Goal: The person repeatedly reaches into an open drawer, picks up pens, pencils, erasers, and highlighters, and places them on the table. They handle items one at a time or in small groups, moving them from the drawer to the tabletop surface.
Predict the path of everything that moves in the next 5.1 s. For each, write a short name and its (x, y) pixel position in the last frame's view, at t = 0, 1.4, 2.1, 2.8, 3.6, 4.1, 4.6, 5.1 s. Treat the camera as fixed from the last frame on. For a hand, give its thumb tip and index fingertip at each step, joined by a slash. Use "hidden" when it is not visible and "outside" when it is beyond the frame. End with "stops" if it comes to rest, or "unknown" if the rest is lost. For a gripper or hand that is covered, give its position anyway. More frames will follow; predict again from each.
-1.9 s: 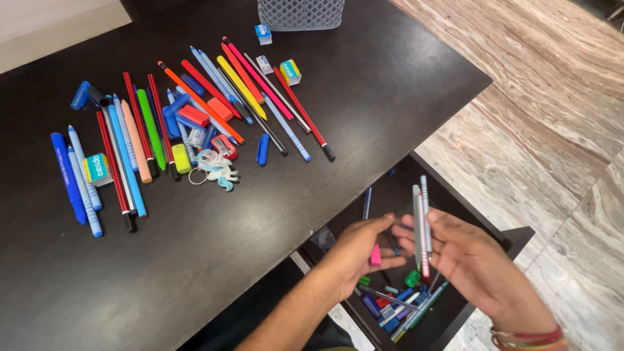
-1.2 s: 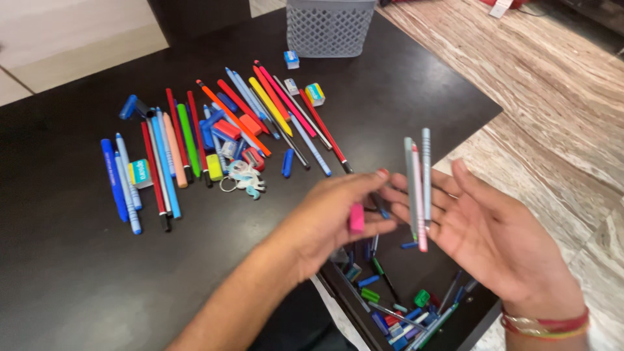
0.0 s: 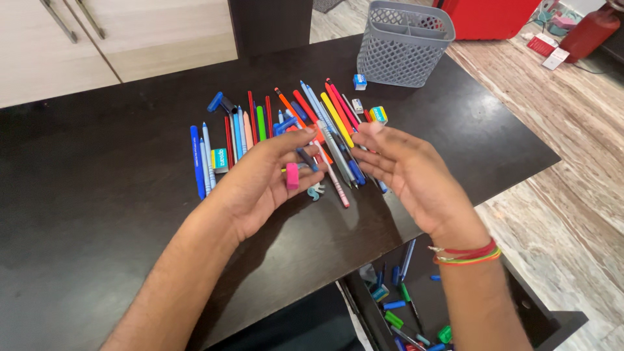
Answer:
pink eraser: (293, 175) (335, 190) (332, 191) (335, 195) stops
bunch of striped pens and pencil: (335, 164) (336, 164) (335, 170) (321, 158) (308, 144) (311, 150) (316, 162) (315, 160)
pile of colourful pens, pencils and erasers: (288, 132) (288, 132) (289, 140) (290, 141) (285, 135) (276, 139) stops
left hand: (306, 132)/(320, 137) (326, 198)/(340, 162) (349, 209)/(336, 154) (334, 185)/(311, 140) (315, 161)/(296, 138) (234, 154)/(195, 113) (254, 154)/(224, 107) (228, 126)/(199, 107)
right hand: (381, 131)/(362, 131) (363, 178)/(360, 166) (350, 173)/(348, 156) (334, 164)/(324, 132) (319, 145)/(323, 135) (311, 118)/(316, 113) (294, 147)/(301, 103) (287, 157)/(293, 107)

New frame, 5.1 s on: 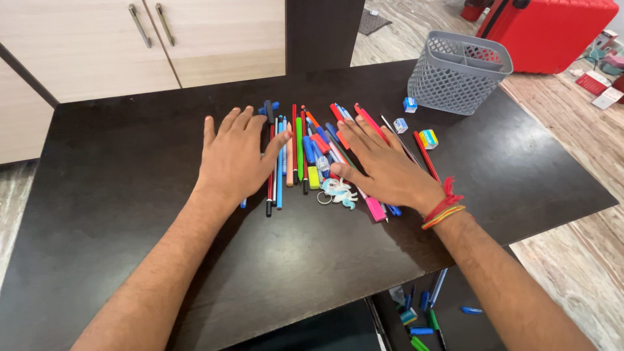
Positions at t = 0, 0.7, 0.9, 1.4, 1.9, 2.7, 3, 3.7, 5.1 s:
pile of colourful pens, pencils and erasers: (317, 153) (318, 152) (319, 151) (331, 163) stops
handful of pens, caps and erasers: hidden hidden hidden hidden hidden outside outside outside (589, 298)
light green cap: (419, 344) (419, 344) (419, 344) (419, 344) (419, 344) hidden hidden hidden (577, 282)
left hand: (283, 136)/(258, 117) (281, 133)/(262, 117) (273, 126)/(257, 107) (273, 120)/(261, 104) (339, 145)/(336, 120) outside outside/(445, 350) (446, 333)/(445, 332) (595, 295)/(573, 286)
right hand: (335, 169)/(343, 124) (347, 154)/(343, 129) (366, 128)/(364, 111) (415, 136)/(415, 119) (536, 206)/(530, 182) outside outside outside (607, 298)/(574, 281)

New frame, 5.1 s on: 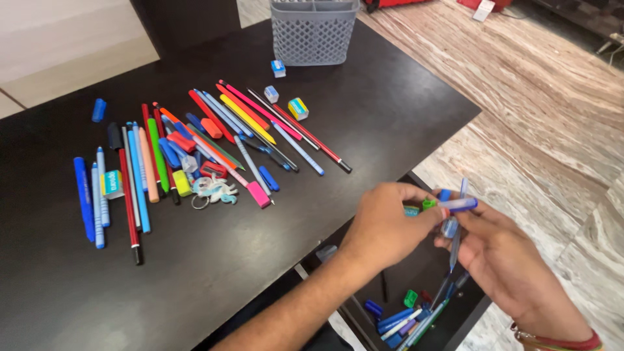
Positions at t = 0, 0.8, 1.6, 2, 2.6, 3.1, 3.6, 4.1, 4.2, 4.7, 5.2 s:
handful of pens, caps and erasers: (449, 213) (287, 128) (270, 125) (267, 123) (256, 133) (257, 138) stops
light green cap: (429, 204) (247, 130) (214, 129) (214, 131) (224, 141) (227, 154) stops
left hand: (443, 212)/(431, 208) (248, 122)/(253, 125) (210, 122)/(213, 127) (203, 122)/(206, 128) (205, 117)/(200, 119) (160, 86)/(202, 106) (150, 78)/(197, 98) (379, 214)/(378, 205) (420, 261)/(421, 238) (370, 284)/(376, 275) (372, 280)/(374, 277)
right hand: (463, 208)/(440, 200) (283, 109)/(264, 118) (264, 82)/(256, 97) (257, 75)/(252, 98) (261, 75)/(252, 98) (259, 85)/(249, 107) (321, 123)/(308, 117) (435, 222)/(423, 215) (428, 234)/(419, 231) (388, 285)/(395, 272) (383, 288)/(387, 273)

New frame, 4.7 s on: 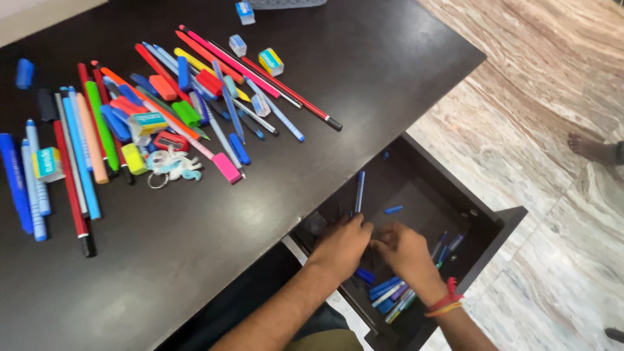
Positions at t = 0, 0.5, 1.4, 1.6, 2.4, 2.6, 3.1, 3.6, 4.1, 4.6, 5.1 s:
pile of colourful pens, pencils and erasers: (156, 119) (156, 119) (156, 119) (156, 119) (156, 119) (156, 119) (156, 119) (156, 119) (156, 119) (156, 119) (153, 105)
dark green cap: hidden hidden (387, 202) (396, 197) (409, 161) (380, 126) (325, 72) (317, 71) (300, 70) stops
black pen: hidden hidden (401, 214) (414, 208) (439, 175) (412, 136) (344, 80) (323, 81) stops
left hand: (356, 244)/(363, 235) (360, 240)/(361, 237) (385, 200)/(386, 199) (391, 187)/(396, 193) (399, 149)/(411, 155) (369, 114)/(383, 119) (317, 49)/(330, 63) (310, 45)/(321, 62) (297, 43)/(307, 58) (273, 49)/(279, 44) (136, 137)/(65, 66)
right hand: (375, 245)/(383, 232) (371, 248)/(375, 233) (413, 221)/(398, 204) (426, 220)/(411, 196) (472, 180)/(437, 160) (445, 145)/(415, 123) (388, 72)/(361, 66) (388, 73)/(364, 64) (386, 75)/(364, 65) (325, 69)/(318, 49) (216, 98)/(204, 19)

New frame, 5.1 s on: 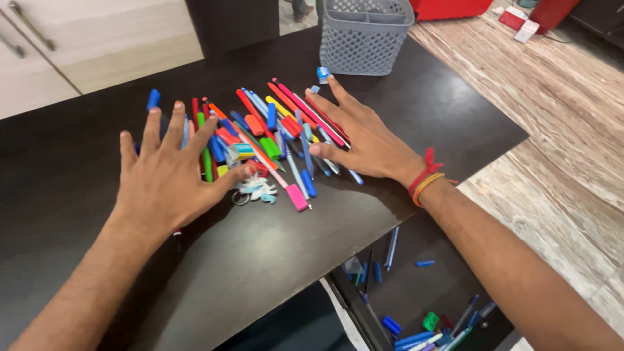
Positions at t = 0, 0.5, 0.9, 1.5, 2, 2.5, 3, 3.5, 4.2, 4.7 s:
pile of colourful pens, pencils and erasers: (249, 146) (246, 148) (236, 149) (236, 147) (233, 144) (239, 145) stops
light green cap: (270, 147) (270, 147) (249, 143) (245, 137) (240, 131) (240, 131) hidden hidden hidden hidden
left hand: (250, 173)/(211, 116) (218, 171)/(176, 119) (209, 170)/(160, 120) (213, 155)/(213, 124) (196, 144)/(203, 128) (219, 144)/(227, 133) (247, 139)/(248, 114) (334, 190)/(337, 167) (422, 300)/(425, 291) (429, 347)/(427, 320)
right hand: (312, 151)/(312, 93) (265, 164)/(261, 106) (248, 160)/(245, 106) (237, 133)/(220, 110) (247, 118)/(221, 107) (255, 121)/(244, 114) (318, 143)/(311, 133) (440, 196)/(433, 183) (466, 289)/(465, 280) outside/(449, 314)

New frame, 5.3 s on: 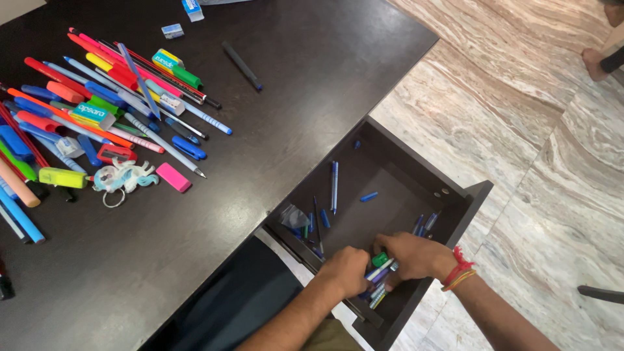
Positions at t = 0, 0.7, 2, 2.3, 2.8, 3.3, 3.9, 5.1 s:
white pen: (380, 269) (378, 233) (375, 205) (376, 208) (399, 182) (323, 102) (215, 60) (177, 69)
clear pen with blue cap: hidden hidden (409, 203) (413, 197) (426, 155) (339, 71) (215, 40) (172, 43)
dark blue marker cap: hidden hidden (362, 238) (362, 242) (375, 206) (298, 131) (218, 106) (217, 77)
left hand: (370, 288)/(367, 270) (370, 239)/(374, 240) (374, 216)/(381, 214) (377, 219)/(382, 218) (398, 201)/(406, 194) (328, 121)/(338, 116) (184, 43)/(238, 62) (72, 4)/(171, 24)
right hand: (393, 290)/(382, 255) (384, 238)/(374, 221) (451, 151)/(412, 161) (487, 134)/(435, 150) (433, 153)/(409, 154) (351, 85)/(322, 85) (242, 47)/(225, 54) (227, 107)/(208, 66)

